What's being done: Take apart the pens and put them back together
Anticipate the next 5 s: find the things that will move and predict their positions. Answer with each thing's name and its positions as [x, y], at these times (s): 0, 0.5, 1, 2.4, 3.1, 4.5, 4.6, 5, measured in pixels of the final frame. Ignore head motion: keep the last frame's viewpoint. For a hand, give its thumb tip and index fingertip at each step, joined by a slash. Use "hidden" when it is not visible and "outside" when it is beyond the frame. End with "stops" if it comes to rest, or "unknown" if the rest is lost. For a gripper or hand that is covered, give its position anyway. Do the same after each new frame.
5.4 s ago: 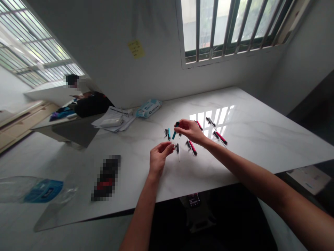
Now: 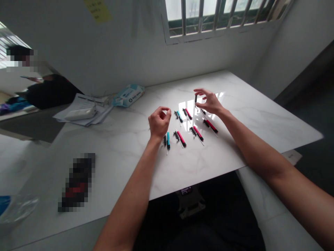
black pen grip section: [196, 100] [178, 106] [181, 100] [166, 114] [167, 126] [169, 128] stops
left hand: [170, 110]/[170, 112] [168, 103]/[172, 103] [171, 83]/[169, 79] [167, 117]/[167, 114] [169, 128]/[169, 125] [172, 129]/[171, 126] stops
right hand: [196, 104]/[192, 91] [180, 113]/[174, 99] [182, 108]/[179, 89] [180, 106]/[179, 105] [172, 124]/[172, 121] [173, 127]/[175, 128] stops

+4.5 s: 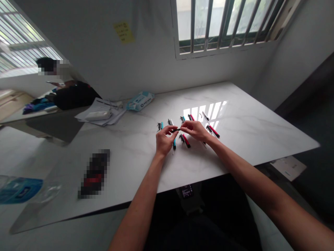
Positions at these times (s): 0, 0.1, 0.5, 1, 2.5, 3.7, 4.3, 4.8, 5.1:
black pen grip section: [177, 130] [177, 130] [177, 129] [174, 128] [165, 124] [170, 114] [173, 115] [179, 119] [181, 120]
white and black pen barrel: [206, 116] [206, 116] [206, 116] [206, 116] [208, 112] [177, 120] [178, 121] stops
left hand: [179, 131]/[178, 128] [179, 131]/[178, 128] [179, 131]/[177, 128] [174, 127]/[171, 123] [170, 124]/[167, 120] [175, 115]/[172, 113] [178, 116]/[174, 114] [183, 119]/[181, 117] [185, 121]/[185, 119]
right hand: [180, 129]/[182, 130] [180, 129]/[182, 131] [181, 129]/[181, 130] [178, 129]/[180, 134] [208, 112]/[207, 109] [185, 115]/[186, 117] [201, 117]/[201, 114] [192, 110]/[190, 109] [187, 116]/[188, 116]

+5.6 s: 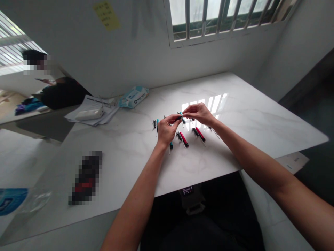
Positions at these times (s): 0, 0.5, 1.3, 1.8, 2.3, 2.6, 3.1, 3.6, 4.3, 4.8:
thin ink refill: hidden hidden [207, 109] [195, 98] [189, 102] [186, 107] [181, 107] [180, 107] [182, 110] [183, 112]
left hand: [183, 119]/[182, 117] [186, 120]/[184, 116] [183, 118]/[180, 115] [182, 119]/[182, 116] [182, 119]/[183, 116] [183, 119]/[183, 116] [180, 116]/[178, 112] [179, 115]/[177, 112] [178, 116]/[178, 113] [178, 118]/[179, 115]
right hand: [183, 116]/[183, 114] [185, 114]/[184, 111] [210, 112]/[210, 111] [196, 102]/[196, 103] [187, 105]/[187, 107] [183, 112]/[183, 113] [195, 112]/[196, 109] [199, 112]/[197, 112] [199, 109]/[199, 109] [199, 107]/[197, 106]

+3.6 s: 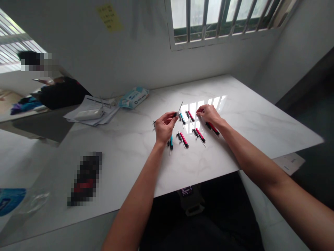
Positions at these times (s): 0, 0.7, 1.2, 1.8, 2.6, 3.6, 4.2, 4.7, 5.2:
black pen grip section: [174, 115] [175, 116] [175, 117] [174, 118] [174, 118] [179, 117] [196, 98] [189, 108] [187, 110]
thin ink refill: [180, 108] [182, 111] [183, 113] [182, 112] [183, 112] [185, 113] [181, 112] [176, 116] [177, 115]
left hand: [180, 116]/[177, 113] [179, 117]/[178, 114] [178, 118]/[180, 115] [177, 119]/[178, 116] [176, 120]/[177, 117] [181, 120]/[178, 112] [176, 119]/[176, 114] [170, 120]/[173, 117] [170, 120]/[173, 117]
right hand: [198, 113]/[197, 113] [198, 110]/[198, 110] [199, 108]/[197, 107] [192, 106]/[191, 105] [191, 106]/[190, 100] [182, 121]/[181, 116] [197, 96]/[193, 95] [188, 107]/[186, 106] [188, 111]/[187, 109]

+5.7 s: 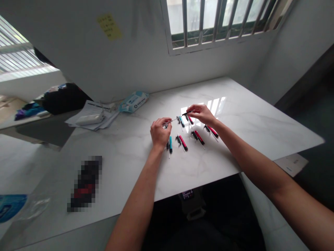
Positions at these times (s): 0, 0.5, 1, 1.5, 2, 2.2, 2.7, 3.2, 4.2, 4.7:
black pen grip section: [185, 114] [184, 119] [182, 120] [183, 120] [182, 120] [182, 121] [182, 121] [183, 121] [182, 121] [180, 122]
left hand: [169, 124]/[172, 121] [174, 125]/[177, 122] stops
right hand: [186, 115]/[187, 113] [183, 120]/[184, 118] [183, 121]/[183, 120] [184, 119]/[185, 120] [184, 119]/[185, 121] [184, 120]/[185, 120] [184, 120]/[185, 120] [184, 121]/[185, 120] [183, 120]/[186, 121] [183, 123]/[184, 121]

